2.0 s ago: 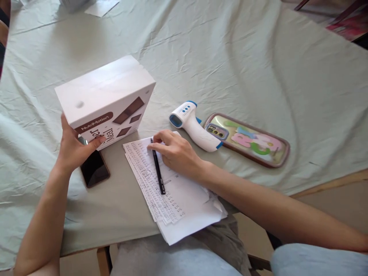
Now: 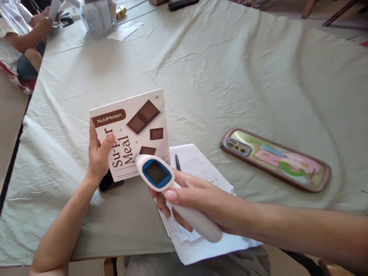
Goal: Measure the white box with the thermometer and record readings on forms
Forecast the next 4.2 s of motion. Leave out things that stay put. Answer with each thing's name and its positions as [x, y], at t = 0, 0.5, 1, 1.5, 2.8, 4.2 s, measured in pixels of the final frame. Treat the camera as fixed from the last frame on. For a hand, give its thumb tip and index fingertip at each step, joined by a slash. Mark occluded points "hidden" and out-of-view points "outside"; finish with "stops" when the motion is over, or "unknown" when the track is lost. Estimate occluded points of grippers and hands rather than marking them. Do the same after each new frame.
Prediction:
white NutriMotion box: [131, 134] [129, 136] [129, 134] [129, 137] [123, 106] [123, 106]
white and blue infrared thermometer: [173, 195] [168, 195] [167, 193] [220, 97] [191, 134] [191, 134]
black pen: [178, 165] [178, 165] [178, 165] [178, 165] [179, 186] [215, 166]
left hand: [112, 135]/[99, 113] [110, 135]/[100, 114] [112, 134]/[104, 115] [112, 136]/[103, 115] [153, 175]/[151, 159] [177, 198]/[181, 186]
right hand: [157, 196]/[155, 190] [157, 198]/[152, 185] [155, 198]/[156, 187] [192, 132]/[203, 111] [186, 165]/[185, 170] [168, 163]/[183, 170]

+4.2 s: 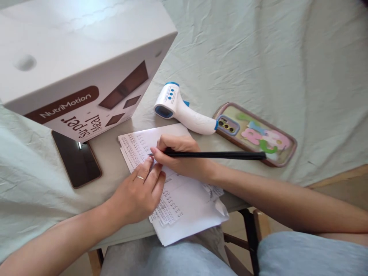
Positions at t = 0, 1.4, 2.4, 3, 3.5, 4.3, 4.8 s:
white NutriMotion box: [86, 65] [86, 65] [86, 82] [98, 106] [102, 105] [100, 101] [99, 100]
white and blue infrared thermometer: [183, 112] [183, 112] [183, 112] [176, 109] [228, 95] [167, 172] [167, 172]
black pen: [210, 155] [213, 154] [167, 171] stops
left hand: [158, 187]/[163, 173] [160, 188]/[162, 174] [85, 123]/[47, 90] [67, 107]/[76, 103] [77, 116]/[73, 109] [76, 112]/[74, 103] [77, 113]/[75, 102]
right hand: [150, 149]/[167, 158] [154, 145]/[171, 154] [167, 133]/[150, 138] [170, 120]/[175, 103] [210, 120]/[190, 114] [154, 194]/[150, 174] [152, 191]/[151, 172]

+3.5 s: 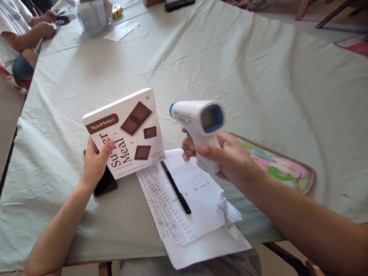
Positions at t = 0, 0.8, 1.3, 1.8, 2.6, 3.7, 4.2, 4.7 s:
white NutriMotion box: [125, 133] [124, 131] [123, 130] [123, 130] [122, 131] [125, 117] [129, 110] [129, 110]
white and blue infrared thermometer: [201, 132] [167, 177] [167, 178] [168, 177] [216, 142] [179, 140] stops
black pen: [175, 187] [175, 187] [175, 187] [175, 187] [175, 187] [175, 184] [233, 182] [206, 179]
left hand: [112, 140]/[107, 135] [111, 138]/[108, 132] [112, 138]/[108, 131] [110, 138]/[108, 131] [111, 138]/[107, 131] [125, 147]/[102, 124] [166, 203]/[179, 196] [171, 209]/[174, 198]
right hand: [193, 146]/[188, 141] [158, 191]/[159, 184] [157, 190]/[159, 182] [159, 190]/[158, 181] [187, 163]/[190, 144] [172, 169]/[163, 173] [176, 160]/[183, 164] [159, 172]/[173, 177]

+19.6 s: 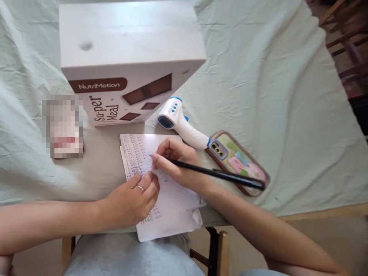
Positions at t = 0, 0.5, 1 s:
right hand: [149, 153]/[161, 158] [150, 156]/[164, 168] [150, 156]/[165, 170]

